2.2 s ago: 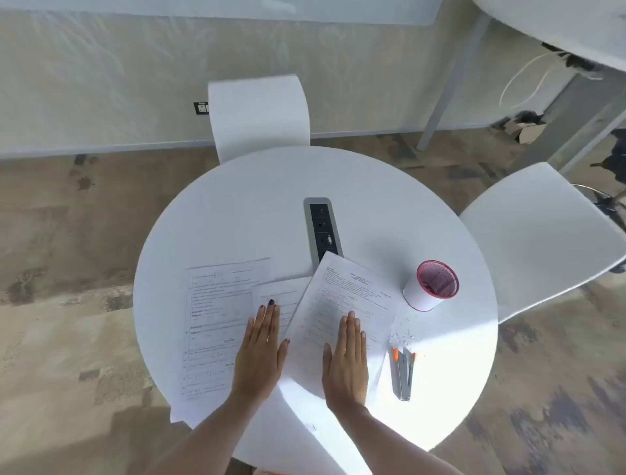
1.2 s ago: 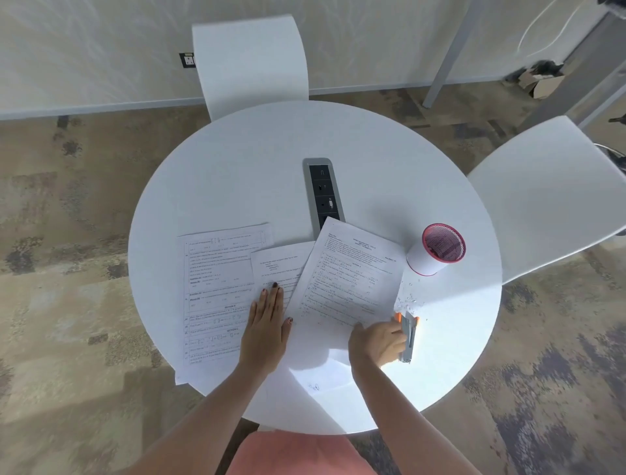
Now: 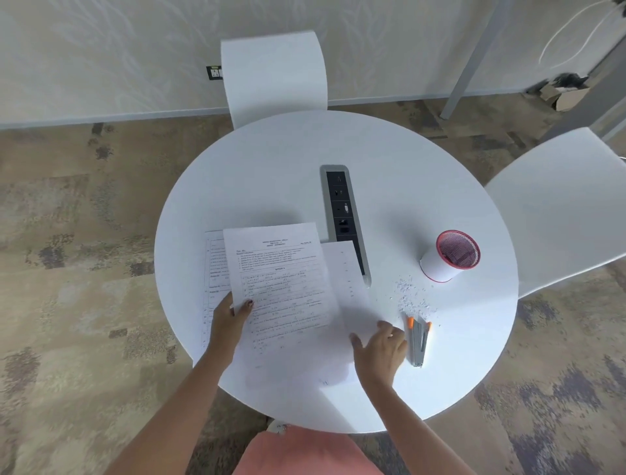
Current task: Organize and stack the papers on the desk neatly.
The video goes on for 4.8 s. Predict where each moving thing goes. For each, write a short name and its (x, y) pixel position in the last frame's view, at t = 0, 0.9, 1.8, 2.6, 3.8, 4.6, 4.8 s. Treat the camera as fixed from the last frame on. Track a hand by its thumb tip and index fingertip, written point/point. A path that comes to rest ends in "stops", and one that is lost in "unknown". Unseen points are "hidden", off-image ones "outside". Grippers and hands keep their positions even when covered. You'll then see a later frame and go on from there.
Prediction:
printed sheet with title heading: (285, 299) (281, 296) (240, 259) (247, 243) hidden hidden hidden
half-printed paper sheet: (347, 299) (314, 243) (289, 250) (311, 279) (337, 259) (344, 271) (348, 273)
printed sheet with bordered text: (217, 284) (217, 284) (217, 284) (217, 284) (217, 284) (222, 276) (208, 247)
left hand: (252, 302)/(250, 288) (265, 301)/(262, 288) (259, 308)/(268, 300) (250, 281)/(259, 272) (244, 300)/(220, 287) (218, 302)/(203, 301) (202, 274)/(202, 280)
right hand: (354, 338)/(378, 329) (331, 300)/(327, 299) (333, 269)/(336, 267) (348, 296)/(365, 268) (376, 281)/(371, 283) (384, 284)/(379, 288) (391, 287)/(384, 285)

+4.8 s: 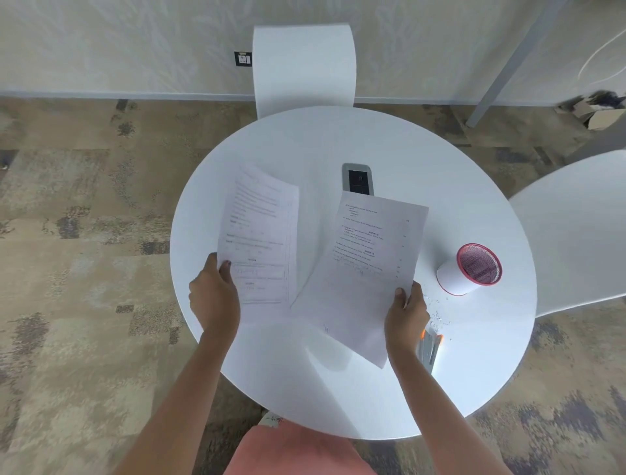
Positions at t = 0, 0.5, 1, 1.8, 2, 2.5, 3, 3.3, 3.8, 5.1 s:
printed sheet with bordered text: (259, 247) (291, 241) (316, 251) (339, 251) (341, 256) (336, 264) (339, 280) (339, 270) (337, 241) (351, 297)
left hand: (219, 262)/(218, 268) (247, 255)/(245, 255) (276, 277)/(259, 255) (268, 251)/(269, 251) (270, 250)/(266, 241) (266, 270)/(269, 269) (271, 274)/(269, 273) (268, 266)/(267, 281) (274, 265)/(275, 277) (256, 281)/(252, 268)
right hand: (407, 296)/(400, 293) (384, 290)/(379, 285) (371, 270)/(359, 274) (362, 266)/(369, 251) (359, 269)/(370, 258) (359, 281)/(367, 276) (362, 295)/(372, 280) (354, 300)/(378, 295) (355, 290)/(359, 277) (377, 299)/(385, 294)

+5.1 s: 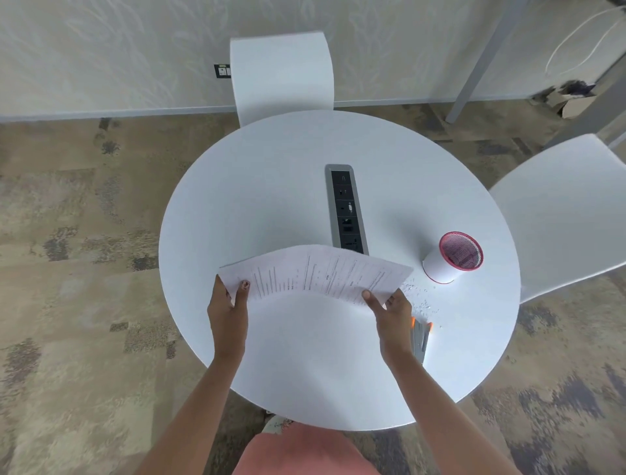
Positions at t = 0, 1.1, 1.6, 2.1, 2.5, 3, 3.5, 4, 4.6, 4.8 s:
printed sheet with bordered text: (313, 272) (313, 233) (303, 267) (297, 263) (310, 238) (310, 249) (315, 250) (353, 230) (327, 228) (329, 224)
left hand: (245, 282)/(239, 270) (254, 280)/(257, 270) (256, 262)/(244, 240) (252, 260)/(252, 277) (260, 252)/(258, 264) (259, 261)/(252, 259) (257, 274)/(250, 261) (297, 283)/(295, 271) (310, 289)/(296, 261) (320, 299)/(306, 267)
right hand: (364, 291)/(371, 286) (339, 278)/(338, 270) (347, 261)/(352, 274) (349, 274)/(344, 255) (353, 257)/(354, 246) (350, 271)/(355, 256) (361, 268)/(358, 270) (371, 270)/(380, 258) (335, 293)/(352, 263) (334, 292)/(354, 261)

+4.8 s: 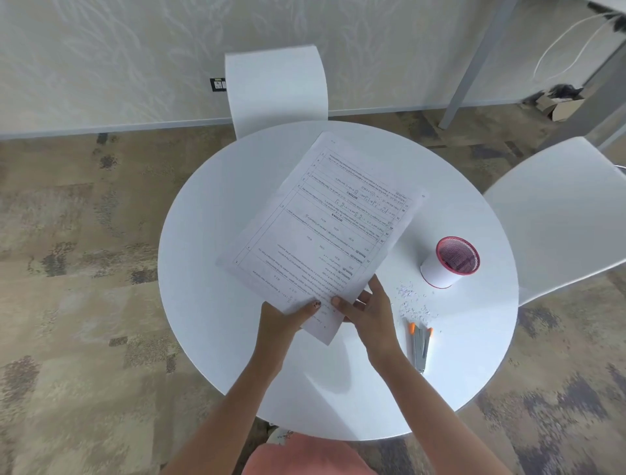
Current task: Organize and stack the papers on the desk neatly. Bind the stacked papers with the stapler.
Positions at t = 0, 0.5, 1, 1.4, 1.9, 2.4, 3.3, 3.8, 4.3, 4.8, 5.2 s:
printed sheet with bordered text: (326, 233) (308, 228) (305, 224) (295, 227) (296, 221) (307, 205) (316, 187) (319, 186) (309, 191) (306, 184) (305, 183)
gray and orange stapler: (420, 347) (420, 347) (418, 338) (417, 324) (362, 327) (355, 312) (359, 313) (360, 309) (361, 300) (360, 293) (359, 290)
left hand: (320, 308)/(305, 276) (315, 295)/(298, 268) (316, 288)/(301, 264) (311, 287)/(297, 264) (313, 281)/(292, 252) (321, 272)/(302, 240) (330, 262)/(318, 227) (334, 261)/(324, 228) (333, 256)/(322, 223) (335, 251)/(322, 220) (335, 250)/(318, 215)
right hand: (333, 300)/(352, 269) (393, 308)/(389, 300) (408, 345)/(428, 347) (413, 336)/(419, 330) (366, 302)/(342, 313) (349, 290)/(339, 312) (345, 310)/(337, 300) (344, 310)/(344, 298) (347, 300)/(344, 286) (348, 295)/(344, 282) (349, 293)/(341, 279)

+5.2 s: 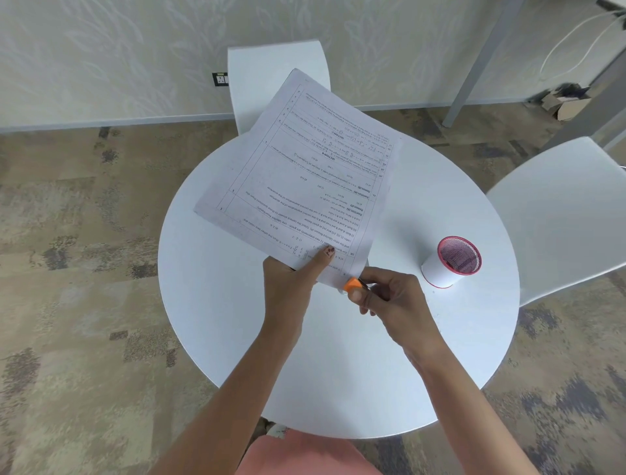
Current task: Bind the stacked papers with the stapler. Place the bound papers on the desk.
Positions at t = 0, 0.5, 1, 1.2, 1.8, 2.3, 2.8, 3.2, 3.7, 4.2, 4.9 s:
printed sheet with bordered text: (306, 180) (301, 175) (287, 175) (288, 178) (289, 183) (286, 189) (298, 213) (322, 254) (324, 295) (335, 289) (340, 293)
gray and orange stapler: (359, 290) (357, 283) (383, 272) (401, 288) (419, 348) (420, 355) stops
left hand: (335, 248)/(319, 213) (329, 245)/(315, 209) (318, 242)/(306, 219) (321, 242)/(310, 219) (323, 248)/(307, 225) (319, 250)/(301, 224) (320, 261)/(307, 225) (287, 218)/(317, 238) (341, 215)/(340, 224) (346, 203)/(342, 213) (355, 202)/(349, 202)
right hand: (349, 292)/(341, 278) (344, 286)/(342, 276) (376, 276)/(377, 259) (390, 279)/(403, 275) (409, 340)/(425, 346) (400, 334)/(429, 330) (346, 270)/(341, 266) (349, 241)/(352, 242) (358, 236)/(353, 213) (360, 222)/(367, 201) (369, 221)/(380, 201)

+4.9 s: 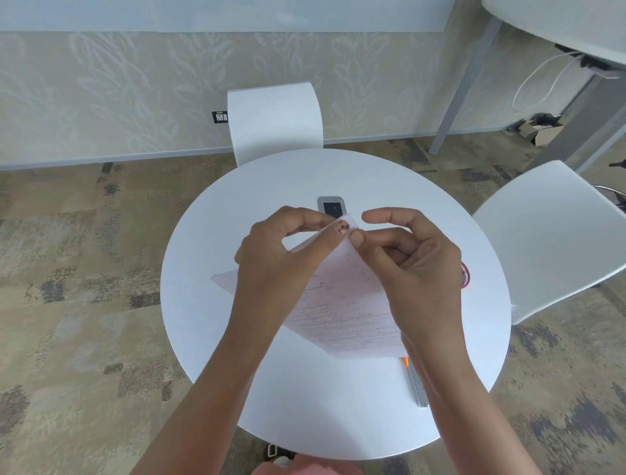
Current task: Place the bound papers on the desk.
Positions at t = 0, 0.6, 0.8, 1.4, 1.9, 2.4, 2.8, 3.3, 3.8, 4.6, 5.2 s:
printed sheet with bordered text: (335, 299) (341, 291) (335, 267) (323, 258) (327, 253) (318, 283) (312, 285) (309, 262) (294, 224) (282, 210) (280, 210)
left hand: (344, 219)/(339, 220) (329, 227)/(317, 212) (324, 229)/(335, 218) (306, 205)/(316, 215) (274, 195)/(288, 204) (262, 258)/(273, 252) (261, 276)/(258, 267) (254, 263)/(249, 254) (242, 238)/(249, 235) (245, 213)/(241, 208) (248, 210)/(241, 205)
right hand: (356, 234)/(365, 217) (352, 239)/(362, 221) (339, 233)/(348, 226) (374, 254)/(391, 235) (375, 265)/(383, 260) (361, 298)/(367, 284) (354, 301)/(358, 300) (350, 268)/(356, 272) (333, 224)/(334, 215) (318, 211)/(317, 198) (314, 205)/(316, 194)

